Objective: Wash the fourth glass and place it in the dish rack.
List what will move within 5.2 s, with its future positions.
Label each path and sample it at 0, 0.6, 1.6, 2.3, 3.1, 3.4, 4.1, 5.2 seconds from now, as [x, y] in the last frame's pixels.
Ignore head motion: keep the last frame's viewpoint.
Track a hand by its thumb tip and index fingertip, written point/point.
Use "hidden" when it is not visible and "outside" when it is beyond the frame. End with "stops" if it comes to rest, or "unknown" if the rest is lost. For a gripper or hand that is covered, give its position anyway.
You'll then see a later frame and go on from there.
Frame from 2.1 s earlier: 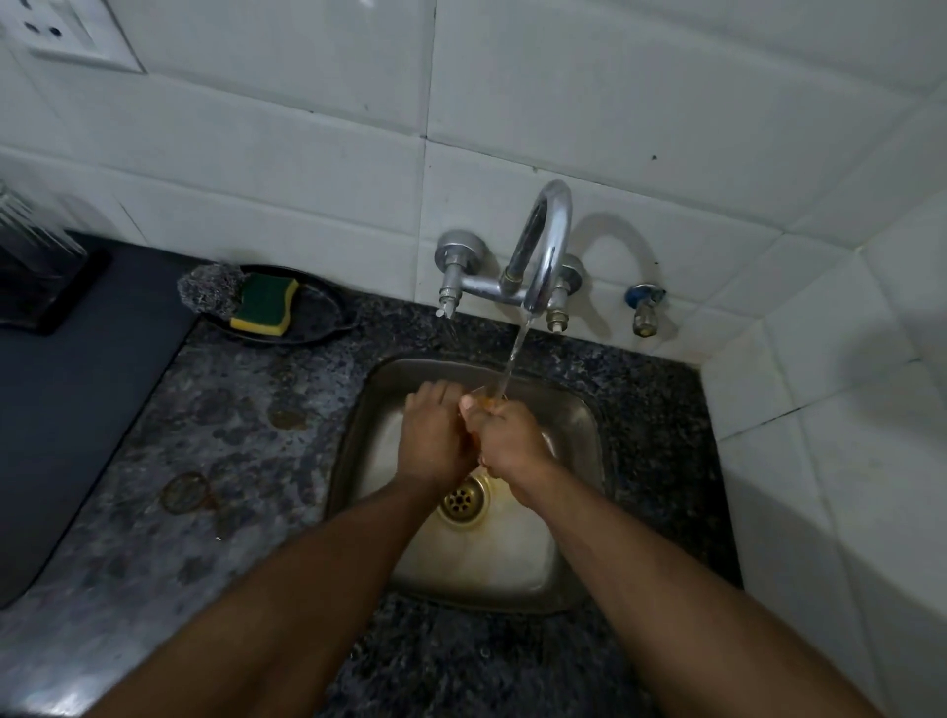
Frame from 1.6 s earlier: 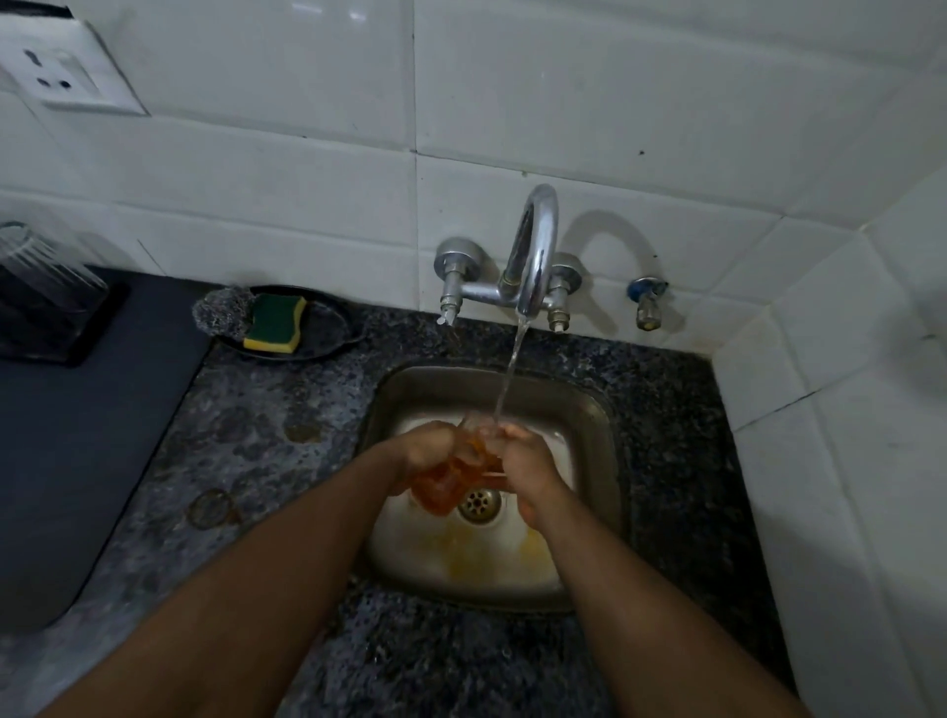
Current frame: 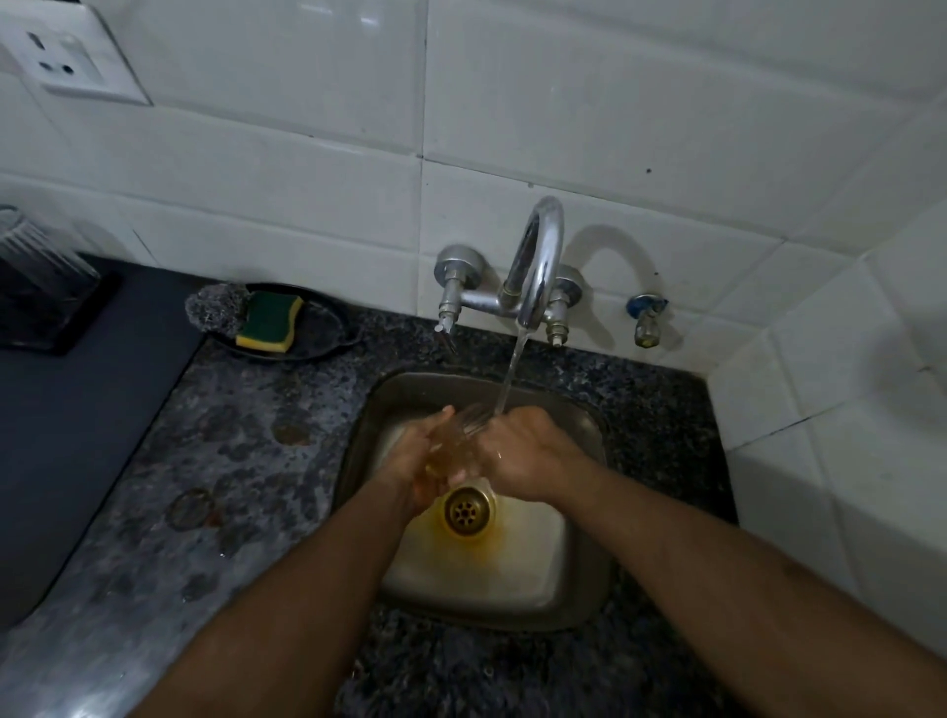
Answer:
clear ribbed drinking glass: [463, 441] [461, 424] [462, 440] [465, 441] [474, 432] [478, 436] [472, 450] [431, 415]
left hand: [457, 408]/[480, 428] [444, 407]/[466, 431] [457, 415]/[462, 436] [466, 411]/[476, 430] [457, 431]/[488, 438] [462, 404]/[490, 430] [467, 404]/[469, 450] [460, 389]/[439, 404]
right hand: [468, 460]/[481, 454] [470, 447]/[462, 427] [468, 473]/[445, 454] [466, 465]/[448, 443] [455, 450]/[485, 413] [472, 457]/[492, 403] [478, 414]/[450, 421] [474, 399]/[464, 413]

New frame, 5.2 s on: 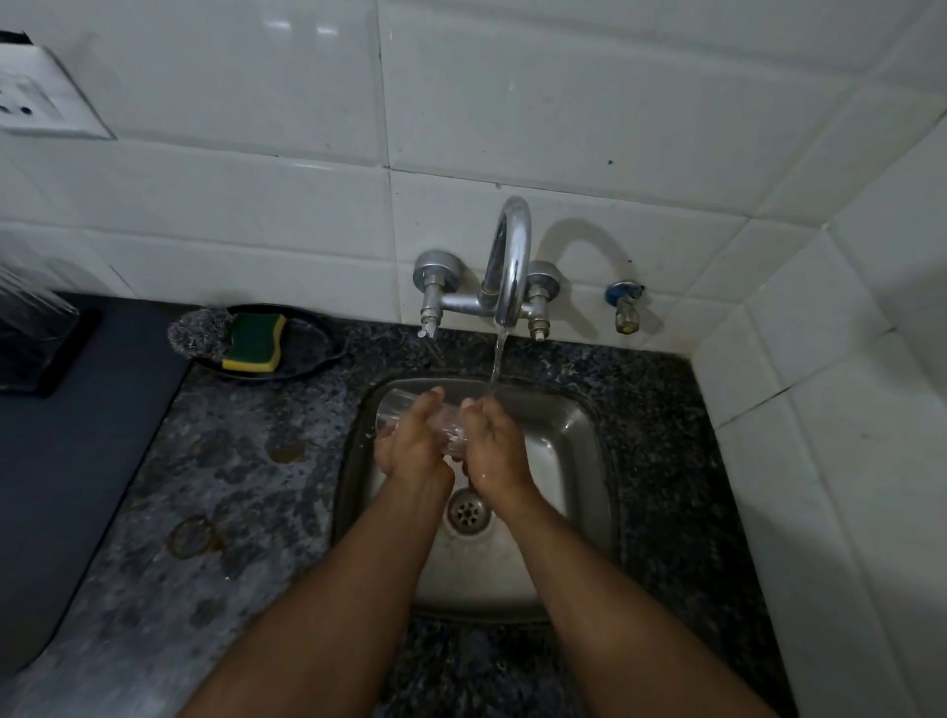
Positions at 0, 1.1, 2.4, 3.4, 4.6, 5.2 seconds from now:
clear ribbed drinking glass: [422, 420] [450, 424] [470, 449] [454, 429] [470, 423] [458, 444]
left hand: [448, 392]/[430, 408] [476, 388]/[466, 405] [475, 400]/[473, 418] [455, 397]/[462, 406] [457, 374]/[500, 409] [431, 378]/[485, 413]
right hand: [462, 400]/[454, 415] [482, 405]/[480, 433] [482, 414]/[464, 456] [467, 412]/[447, 449] [476, 405]/[469, 409] [450, 424]/[477, 397]

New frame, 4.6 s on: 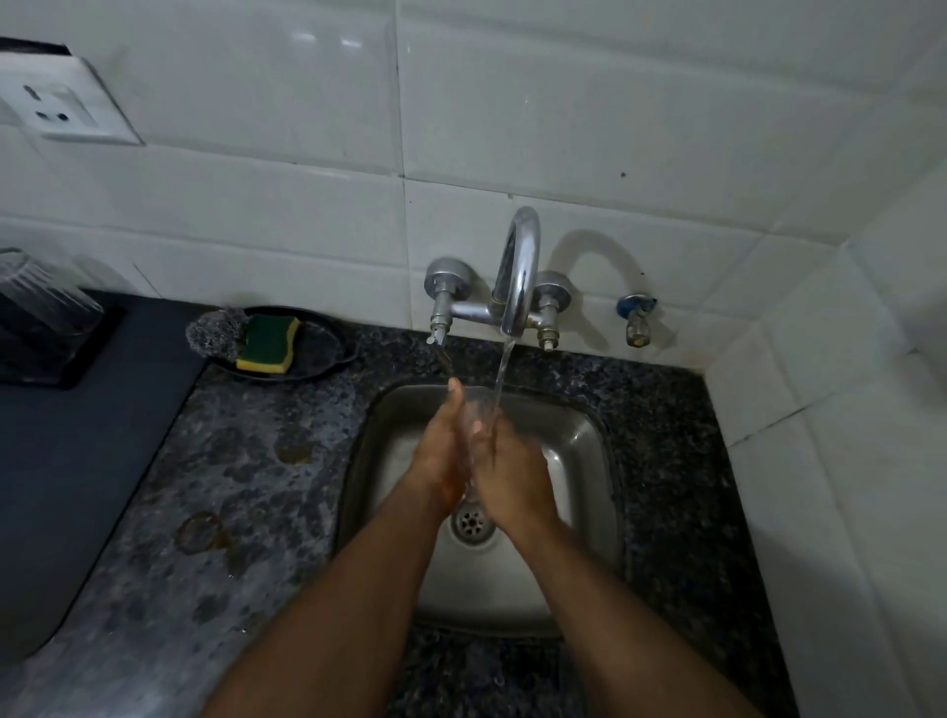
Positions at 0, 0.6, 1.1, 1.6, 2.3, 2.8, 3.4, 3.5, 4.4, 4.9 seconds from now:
clear ribbed drinking glass: [475, 431] [462, 451] [470, 420] [490, 423] [493, 449] [510, 481] [487, 434] [483, 433] [449, 440] [437, 443]
left hand: [463, 382]/[505, 418] [438, 384]/[490, 422] [465, 378]/[486, 404] [444, 352]/[428, 348] [462, 395]/[467, 423] [495, 413]/[506, 435] [462, 440]/[495, 449] [462, 440]/[494, 450] [380, 489]/[379, 422] [387, 501]/[373, 410]
right hand: [480, 413]/[474, 417] [454, 431]/[483, 405] [454, 447]/[489, 401] [470, 460]/[485, 412] [473, 480]/[486, 431] [482, 475]/[498, 449] [475, 452]/[488, 407] [469, 453]/[485, 406] [431, 457]/[457, 418] [424, 455]/[447, 424]

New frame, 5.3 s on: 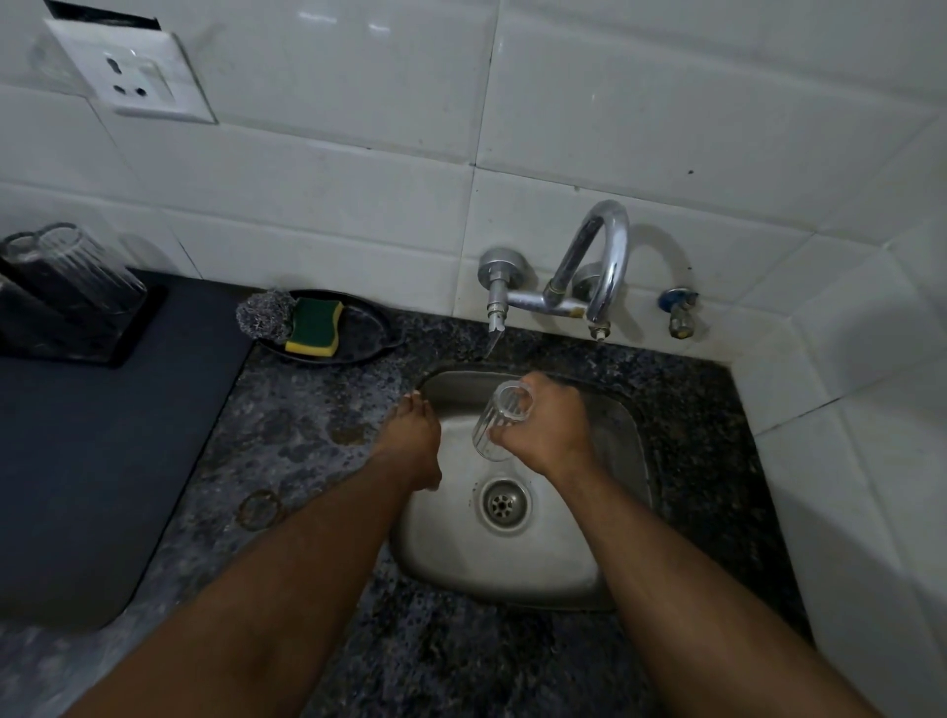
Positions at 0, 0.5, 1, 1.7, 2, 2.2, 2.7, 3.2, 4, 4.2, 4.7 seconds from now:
clear ribbed drinking glass: [503, 419] [507, 425] [462, 432] [108, 389] [72, 329] [60, 314] [65, 309] [76, 306] [59, 301] stops
left hand: [440, 482]/[421, 393] [446, 475]/[422, 391] [396, 480]/[383, 433] [58, 452]/[33, 426] [60, 446]/[11, 384] [63, 444]/[21, 378] [64, 446]/[24, 380] [64, 449]/[25, 382] [63, 448]/[23, 380] [50, 440]/[28, 406] [151, 411]/[132, 385]
right hand: [490, 431]/[513, 397] [490, 438]/[517, 402] [447, 470]/[472, 433] [12, 424]/[60, 362] outside/[23, 301] outside/[6, 286] outside/[11, 280] outside/[20, 264] outside [6, 328]/[7, 270] [144, 375]/[168, 314]

